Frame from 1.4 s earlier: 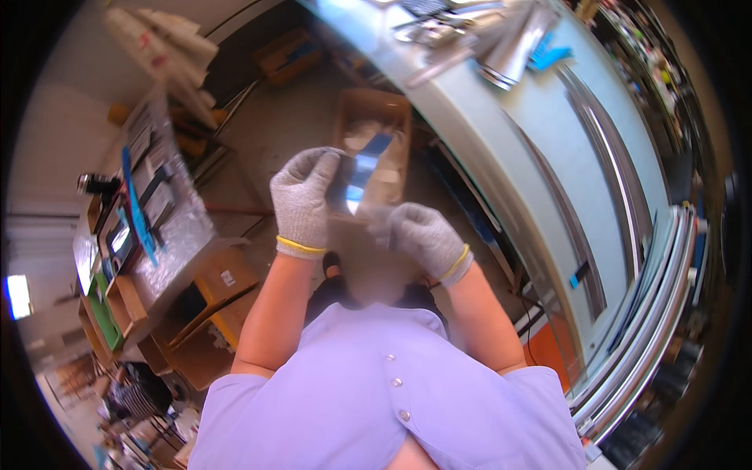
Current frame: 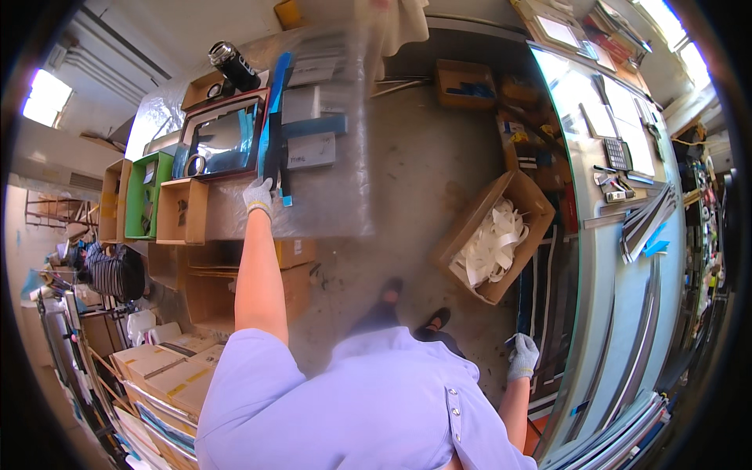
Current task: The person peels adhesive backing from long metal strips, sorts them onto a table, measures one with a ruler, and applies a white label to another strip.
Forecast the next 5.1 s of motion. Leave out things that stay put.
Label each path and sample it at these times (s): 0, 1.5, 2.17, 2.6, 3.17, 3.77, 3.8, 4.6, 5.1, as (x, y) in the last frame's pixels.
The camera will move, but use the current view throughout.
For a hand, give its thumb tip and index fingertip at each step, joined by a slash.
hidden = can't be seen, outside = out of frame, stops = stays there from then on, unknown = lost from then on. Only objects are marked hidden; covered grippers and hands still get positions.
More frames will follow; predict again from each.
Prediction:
dark metal plate with blue film end: (580, 408) (580, 407) (518, 302) (276, 177) hidden hidden hidden hidden hidden
small blue-backed metal piece: (511, 340) hidden (543, 339) (524, 322) (566, 372) (567, 368) (568, 367) (579, 363) (578, 379)
left hand: (263, 178)/(259, 175) (549, 325)/(555, 313) (497, 297)/(491, 292) (275, 178)/(267, 189) (561, 360)/(555, 359) (570, 368)/(565, 365) (571, 367)/(566, 364) (576, 368)/(578, 362) (566, 379)/(578, 380)
right hand: (516, 337)/(512, 338) (571, 400)/(566, 408) (546, 342)/(548, 331) (533, 322)/(533, 315) (569, 379)/(567, 379) (541, 461)/(540, 464) (541, 461)/(541, 464) (529, 435)/(541, 430) (573, 403)/(585, 403)

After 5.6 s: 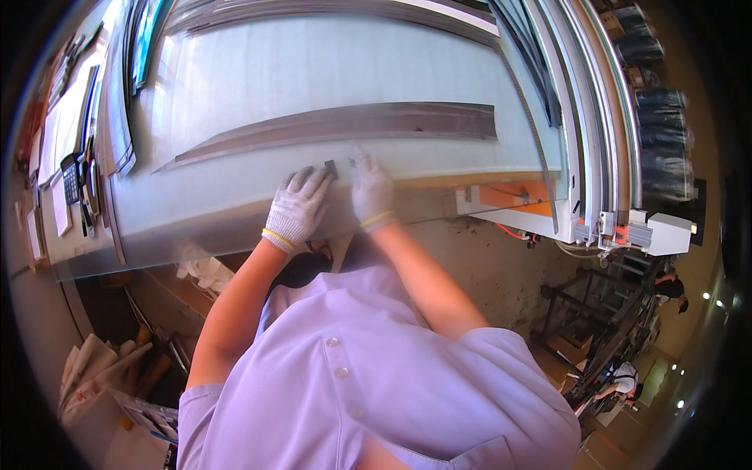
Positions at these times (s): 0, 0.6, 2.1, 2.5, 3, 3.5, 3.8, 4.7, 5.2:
thin metal scribing blade: (358, 152) hidden (338, 164) stops
right hand: (352, 169)/(355, 141) (341, 170)/(341, 165) (342, 169)/(340, 166) (346, 167)/(346, 163) stops

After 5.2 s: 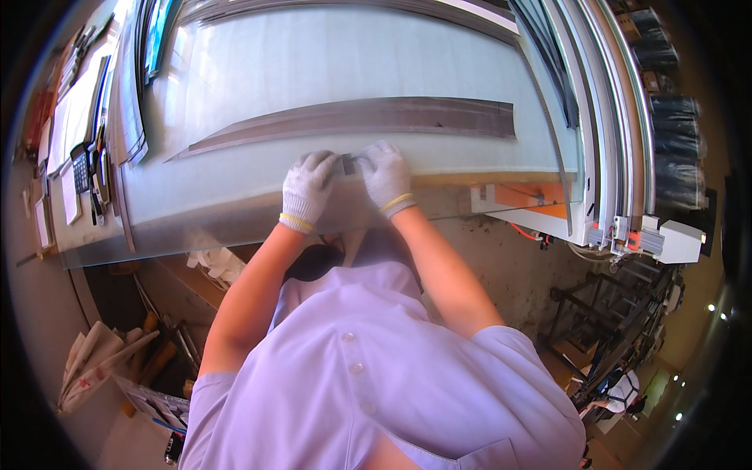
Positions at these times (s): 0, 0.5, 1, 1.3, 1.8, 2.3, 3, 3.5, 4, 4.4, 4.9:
small blue-backed metal piece: (334, 162) (225, 189) (209, 197) stops
small silvery-white rectangular tab: (348, 164) (348, 164) (348, 164) (361, 168) (386, 175) (414, 184) (437, 138) (448, 115) (437, 119) stops
thin metal scribing blade: (358, 155) (357, 156) (363, 157) (429, 159) hidden hidden hidden hidden hidden hidden hidden
left hand: (337, 177)/(341, 155) (221, 197)/(216, 187) (284, 179)/(283, 162) (347, 202)/(353, 171) (335, 219)/(341, 207) (396, 184)/(399, 174) (447, 173)/(443, 166) (426, 168)/(421, 141) (425, 166)/(421, 141) (434, 166)/(428, 135) (436, 163)/(427, 133)
right hand: (364, 160)/(364, 154) (363, 160)/(364, 156) (367, 162)/(370, 159) (433, 162)/(432, 159) (511, 176)/(521, 175) (413, 189)/(410, 179) (457, 170)/(453, 167) (448, 112)/(448, 114) (438, 114)/(440, 116) stops

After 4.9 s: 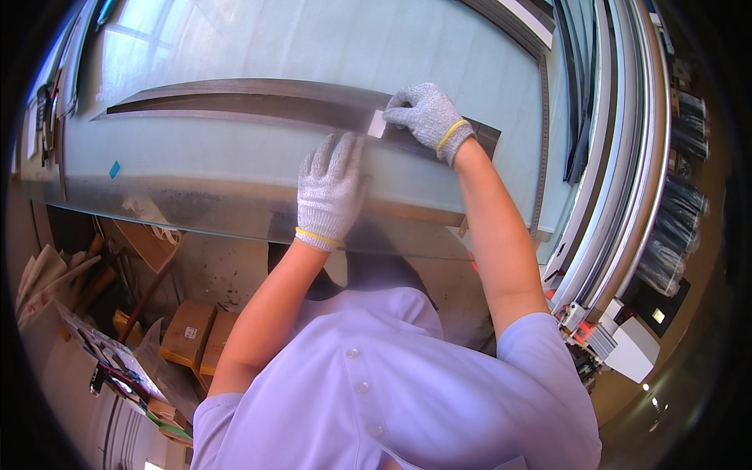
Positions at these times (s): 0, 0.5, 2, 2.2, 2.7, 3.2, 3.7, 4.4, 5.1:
left hand: (363, 178)/(360, 138) (364, 175)/(366, 139) (361, 172)/(364, 138) (346, 179)/(352, 147) (264, 140)/(262, 104) (264, 129)/(265, 103) (258, 126)/(257, 96) (376, 168)/(381, 131) (379, 171)/(381, 130)
right hand: (385, 115)/(389, 115) (382, 116)/(389, 115) (366, 65)/(389, 54) (333, 72)/(372, 34) (340, 78)/(374, 43) (510, 121)/(510, 115) (452, 225)/(465, 219) (478, 255)/(494, 253) (391, 111)/(386, 107)

